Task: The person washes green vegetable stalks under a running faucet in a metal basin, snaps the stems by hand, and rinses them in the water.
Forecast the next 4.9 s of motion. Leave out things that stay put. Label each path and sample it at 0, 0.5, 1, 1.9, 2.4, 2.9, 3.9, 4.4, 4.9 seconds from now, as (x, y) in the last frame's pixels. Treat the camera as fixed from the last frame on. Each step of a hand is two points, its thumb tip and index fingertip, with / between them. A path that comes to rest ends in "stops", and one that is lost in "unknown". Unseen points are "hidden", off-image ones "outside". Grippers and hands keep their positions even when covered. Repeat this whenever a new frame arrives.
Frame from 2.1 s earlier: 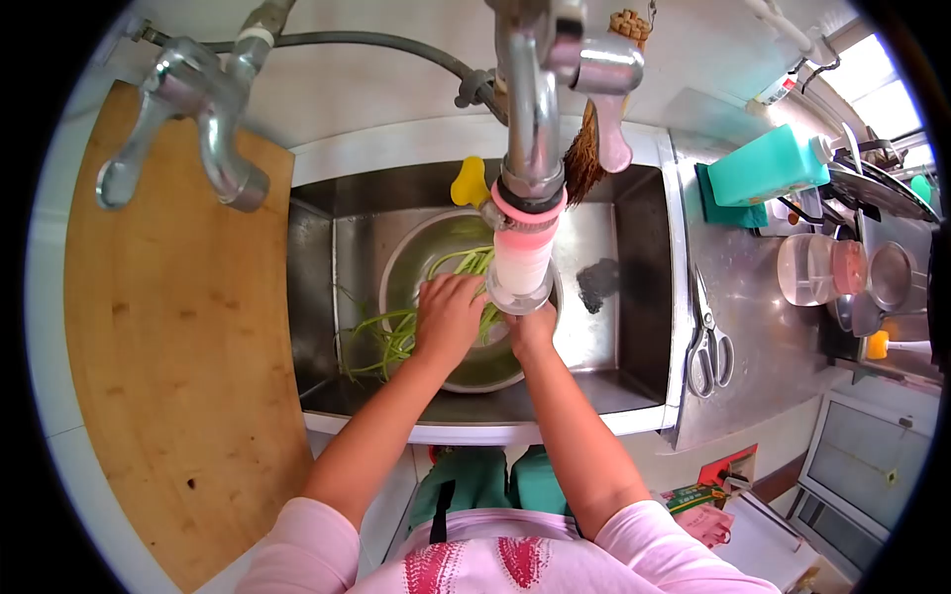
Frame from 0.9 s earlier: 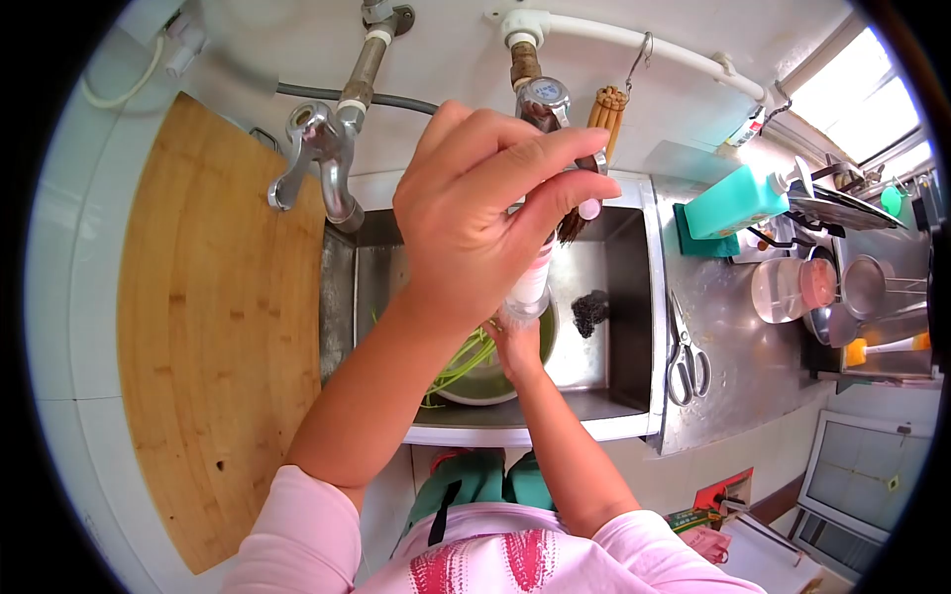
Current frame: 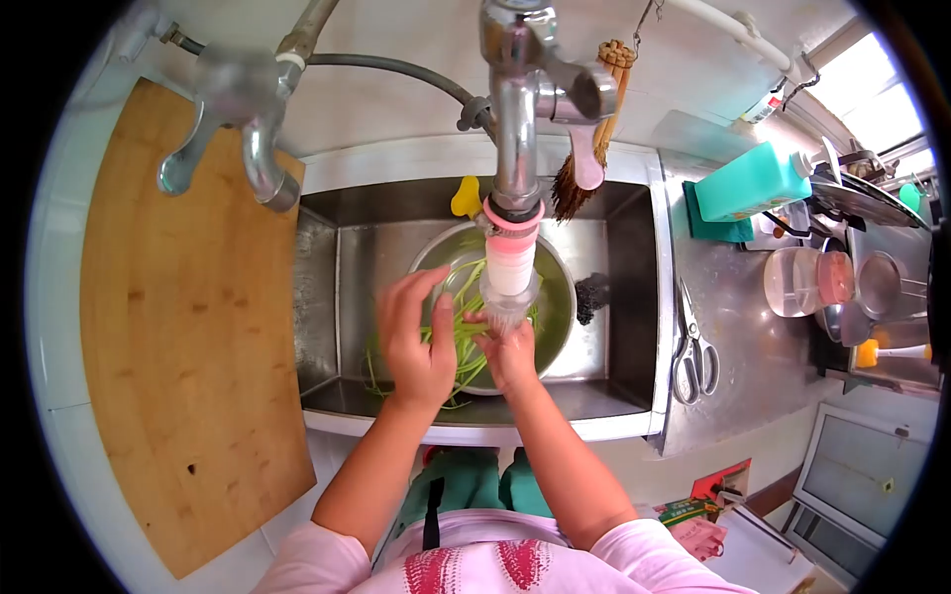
bunch of green vegetable stalks: (464, 342) (531, 295) (476, 350) (454, 330) (449, 334) (465, 329) (462, 308) stops
chrome faucet lever handle: (568, 74) (486, 52) (611, 69) stops
left hand: (449, 305)/(437, 273) (606, 126)/(562, 20) (465, 251)/(437, 201) (490, 334)/(483, 346) (484, 333)/(480, 340) (496, 344)/(493, 348) (482, 322)/(483, 325) (485, 338)/(483, 339) (482, 334)/(480, 349)
right hand: (492, 314)/(492, 303) (486, 306)/(488, 295) (492, 303)/(492, 298) (507, 299)/(513, 295) (486, 309)/(490, 308) (511, 291)/(507, 311) (494, 310)/(493, 298) (509, 302)/(508, 308) (515, 306)/(500, 314)

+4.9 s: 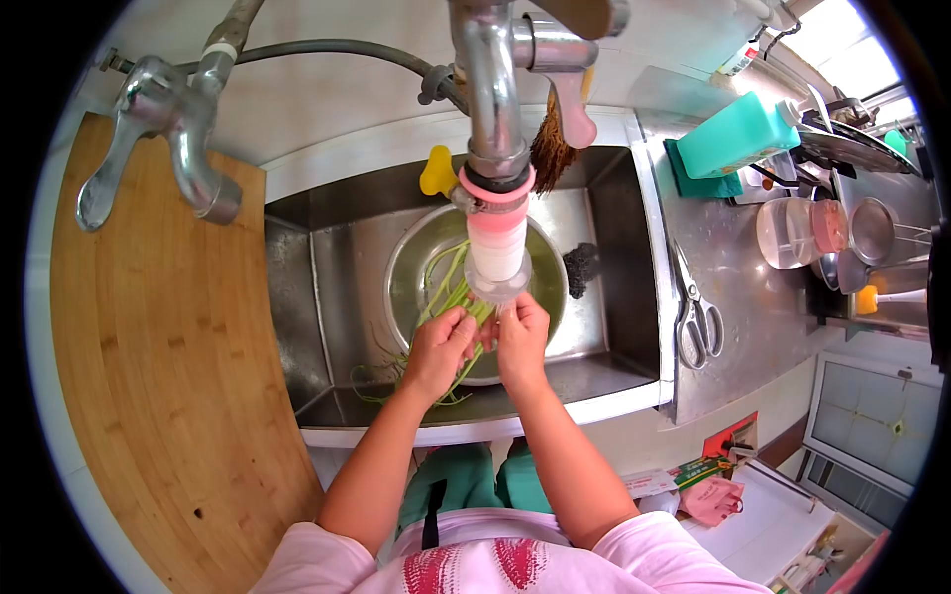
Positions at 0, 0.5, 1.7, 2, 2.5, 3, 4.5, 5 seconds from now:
bunch of green vegetable stalks: (453, 301) (469, 322) (472, 334) (470, 338) (450, 299) (448, 297) (507, 285) (521, 283)
left hand: (474, 323)/(474, 340) (469, 320)/(467, 323) (466, 295)/(462, 293) (477, 315)/(462, 320) (489, 315)/(473, 317) (493, 310)/(491, 324) (509, 294)/(505, 298) (484, 316)/(484, 327)
right hand: (505, 289)/(490, 300) (494, 295)/(496, 303) (506, 277)/(515, 280) (512, 277)/(507, 292) (503, 281)/(504, 266) (534, 251)/(538, 248) (540, 251)/(541, 246) (571, 230)/(566, 228)

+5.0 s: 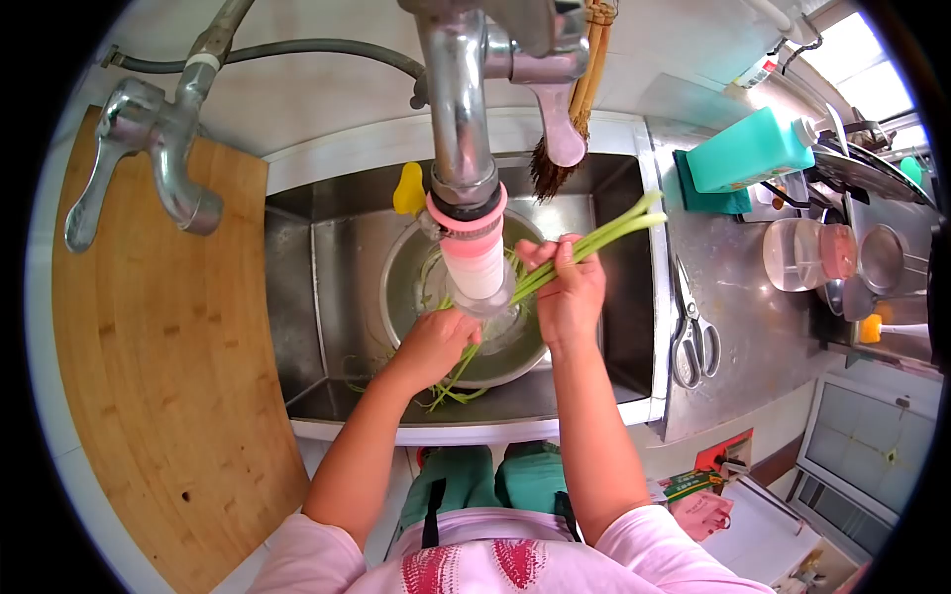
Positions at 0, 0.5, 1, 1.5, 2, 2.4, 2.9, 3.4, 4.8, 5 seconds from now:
bunch of green vegetable stalks: (513, 293) (495, 298) (499, 313) (489, 322) (459, 323) (448, 300) (461, 321) (449, 323) stops
left hand: (474, 324)/(474, 334) (470, 334)/(466, 346) (488, 318)/(495, 343) (484, 327)/(488, 353) (437, 359)/(448, 363) (475, 345)/(471, 312) (456, 359)/(456, 352) (435, 353)/(437, 353) (460, 343)/(459, 333) (424, 343)/(415, 342)
right hand: (567, 242)/(563, 240) (514, 273)/(504, 270) (563, 244)/(541, 244) (586, 216)/(555, 256) (607, 194)/(572, 235) (564, 228)/(534, 279) (572, 239)/(539, 282) (542, 249)/(509, 268) (542, 255)/(513, 276) (575, 259)/(550, 274)

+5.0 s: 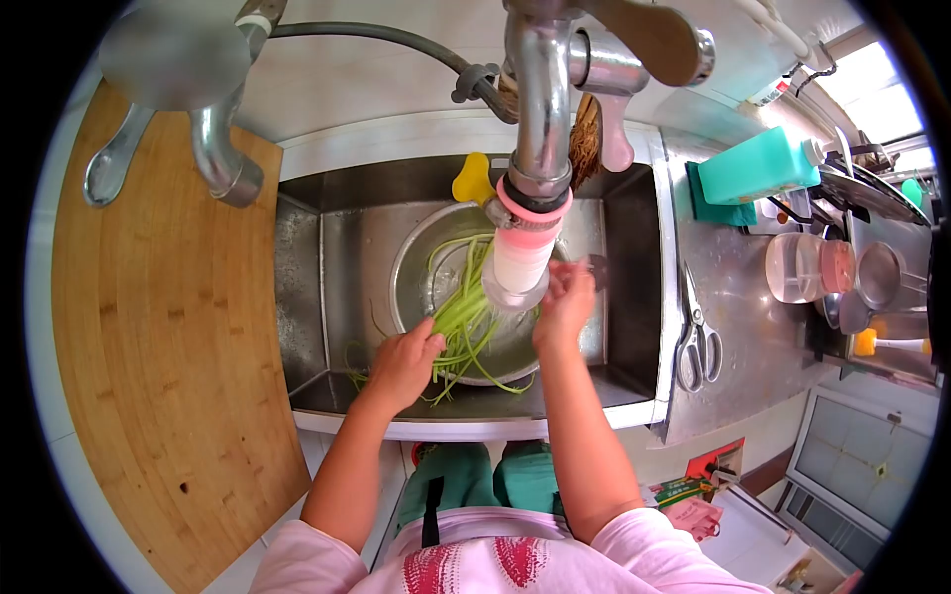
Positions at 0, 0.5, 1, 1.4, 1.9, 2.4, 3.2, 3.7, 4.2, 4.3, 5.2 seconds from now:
bunch of green vegetable stalks: (461, 315) (453, 292) (476, 327) (481, 331) (476, 318) (472, 299) (470, 298) (462, 305) (464, 314) (463, 303) (467, 294)
left hand: (440, 337)/(429, 336) (453, 273)/(451, 286) (492, 296)/(491, 302) (495, 297)/(490, 311) (504, 306)/(501, 332) (502, 314)/(490, 341) (478, 319)/(472, 345) (482, 318)/(476, 346) (463, 347)/(460, 370) (466, 334)/(469, 354) (476, 315)/(478, 325)
right hand: (590, 261)/(566, 275) (448, 332)/(448, 326) (535, 285)/(521, 292) (504, 281)/(496, 292) (536, 268)/(516, 284) (556, 258)/(541, 280) (530, 269)/(522, 278) (546, 267)/(539, 274) (536, 270)/(538, 274) (506, 295)/(509, 290) (490, 303)/(485, 312)

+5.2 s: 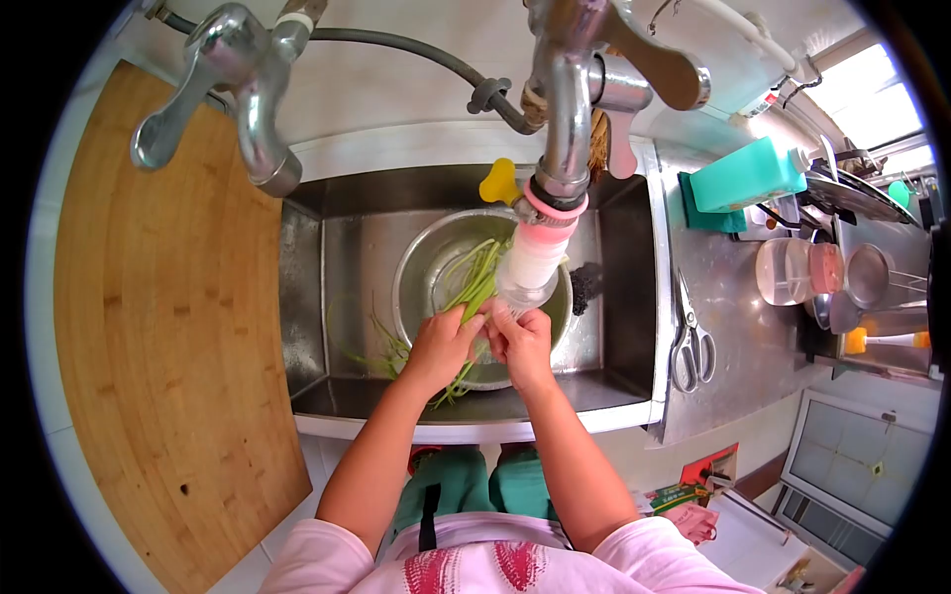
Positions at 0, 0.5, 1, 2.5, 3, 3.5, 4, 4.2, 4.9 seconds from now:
bunch of green vegetable stalks: (473, 297) (473, 319) (478, 327) (476, 340) (460, 332) (472, 325) (474, 320) (475, 323) (468, 319)
chrome faucet lever handle: (658, 64) (658, 64) (658, 64) (658, 64) (658, 64) (658, 64) (658, 64) (658, 64) (599, 77)
left hand: (482, 317)/(482, 327) (468, 349)/(473, 358) (486, 357)/(490, 364) (498, 291)/(491, 283) (476, 308)/(457, 297) (506, 343)/(492, 335) (508, 326)/(491, 315) (522, 335)/(503, 322) (515, 320)/(489, 322)
right hand: (496, 305)/(491, 314) (543, 274)/(531, 270) (551, 275)/(537, 255) (508, 306)/(513, 287) (511, 310)/(512, 302) (506, 301)/(498, 301) (511, 301)/(505, 292) (513, 305)/(508, 287) (695, 236)/(739, 81)

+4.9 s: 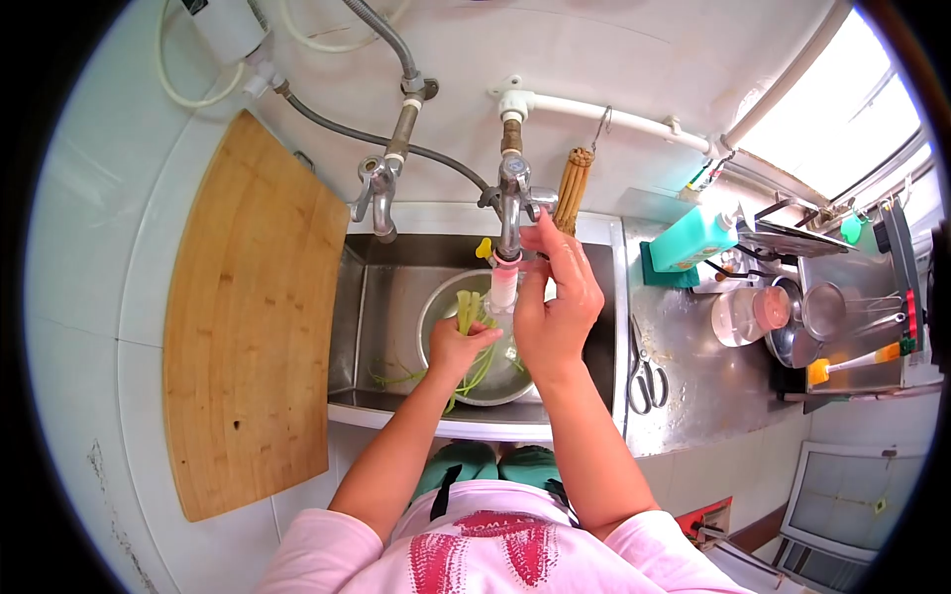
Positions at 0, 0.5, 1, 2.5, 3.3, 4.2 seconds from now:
bunch of green vegetable stalks: (470, 330) (474, 340) (476, 358) (495, 341) (675, 396) (728, 411)
round metal basin: (484, 337) (484, 337) (484, 337) (507, 340) (663, 389) (726, 412)
chrome faucet lever handle: (528, 200) (507, 194) stops
left hand: (498, 332)/(482, 334) (490, 340)/(485, 337) (492, 330)/(489, 326) (534, 366)/(526, 365) (684, 426)/(680, 426) (736, 419)/(730, 417)
right hand: (545, 265)/(543, 210) (537, 338)/(533, 329) (515, 330)/(520, 325) (555, 375)/(554, 367) (679, 451)/(680, 445) (752, 434)/(754, 429)

